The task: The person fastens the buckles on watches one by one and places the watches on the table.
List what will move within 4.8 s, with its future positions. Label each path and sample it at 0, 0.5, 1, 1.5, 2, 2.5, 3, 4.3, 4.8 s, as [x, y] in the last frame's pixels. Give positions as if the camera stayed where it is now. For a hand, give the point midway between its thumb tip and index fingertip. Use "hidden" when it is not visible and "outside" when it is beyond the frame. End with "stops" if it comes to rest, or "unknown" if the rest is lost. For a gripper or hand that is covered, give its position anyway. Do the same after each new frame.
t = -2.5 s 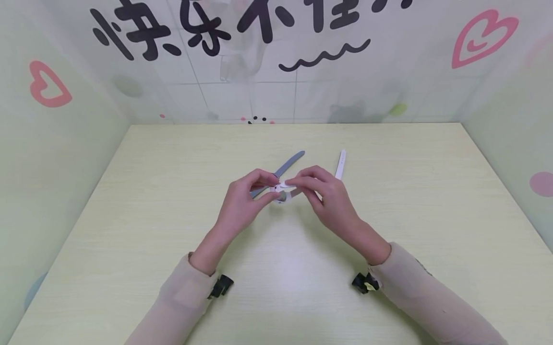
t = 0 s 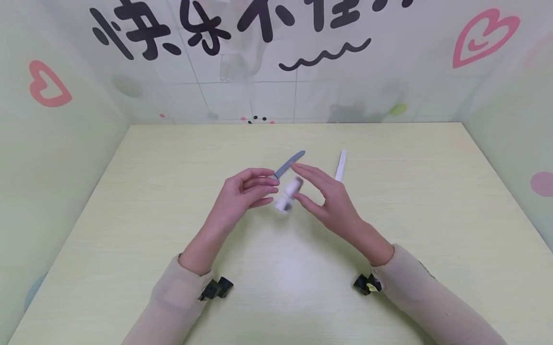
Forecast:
white strap watch: [289, 196] [293, 220] [292, 219] [274, 199] [237, 177] [231, 179] stops
left hand: [266, 181] [285, 204] [283, 215] [263, 194] [226, 175] [220, 174] [234, 171] [297, 197] [296, 198]
right hand: [283, 182] [289, 181] [292, 198] [290, 195] [298, 194] [307, 189] [319, 174] [335, 164] [328, 167]

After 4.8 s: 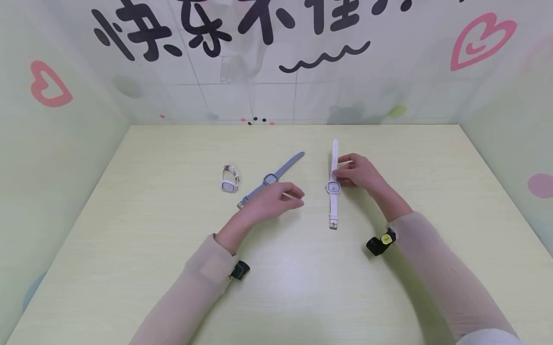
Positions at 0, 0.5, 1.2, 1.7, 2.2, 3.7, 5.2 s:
white strap watch: [334, 188] [328, 187] [311, 181] [305, 181] [306, 183] [292, 182] [292, 192]
left hand: [296, 199] [296, 202] [300, 202] [292, 182] [277, 166] [265, 161] [283, 179]
right hand: [327, 168] [320, 167] [310, 156] [308, 152] [307, 152] [291, 172] [287, 174]

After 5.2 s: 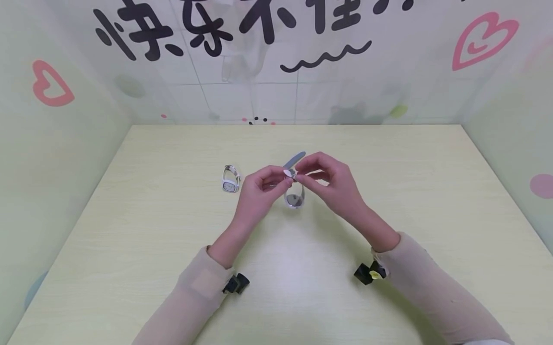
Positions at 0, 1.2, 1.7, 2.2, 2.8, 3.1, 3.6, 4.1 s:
left hand: [284, 178] [292, 187] [291, 187] [287, 186] [283, 184] stops
right hand: [288, 174] [291, 175] [290, 182] [297, 175] [295, 176] [293, 178] [290, 182] [285, 185]

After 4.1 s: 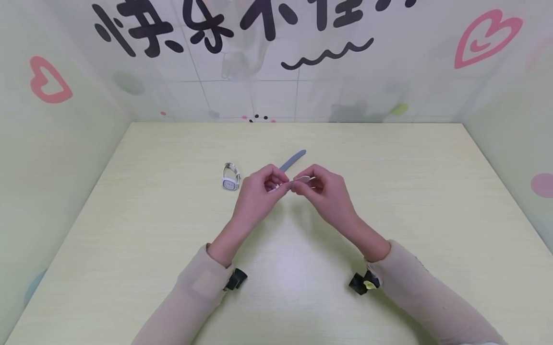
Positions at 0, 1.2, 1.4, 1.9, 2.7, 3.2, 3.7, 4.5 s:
right hand: [286, 183] [297, 174] [294, 178] [292, 184] [294, 187] [294, 188] [291, 188] [291, 183]

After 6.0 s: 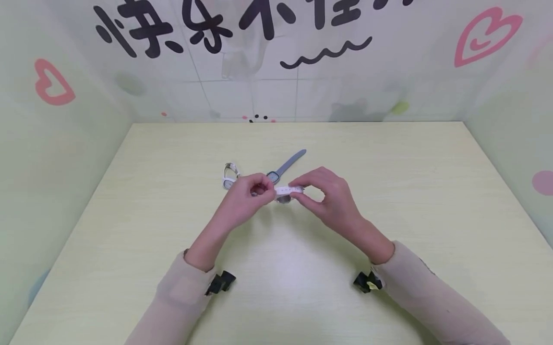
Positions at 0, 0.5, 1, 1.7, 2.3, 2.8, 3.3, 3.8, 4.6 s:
white strap watch: [287, 193] [287, 188] [285, 190] [283, 194] [284, 194] [283, 189] [289, 183] [294, 178] [300, 174]
left hand: [266, 192] [269, 191] [271, 191] [277, 189] [276, 182] [272, 178] [274, 177] [277, 181] [282, 176]
right hand: [284, 191] [289, 182] [286, 186] [285, 190] [287, 187] [283, 189] [287, 182] [293, 176] [299, 171]

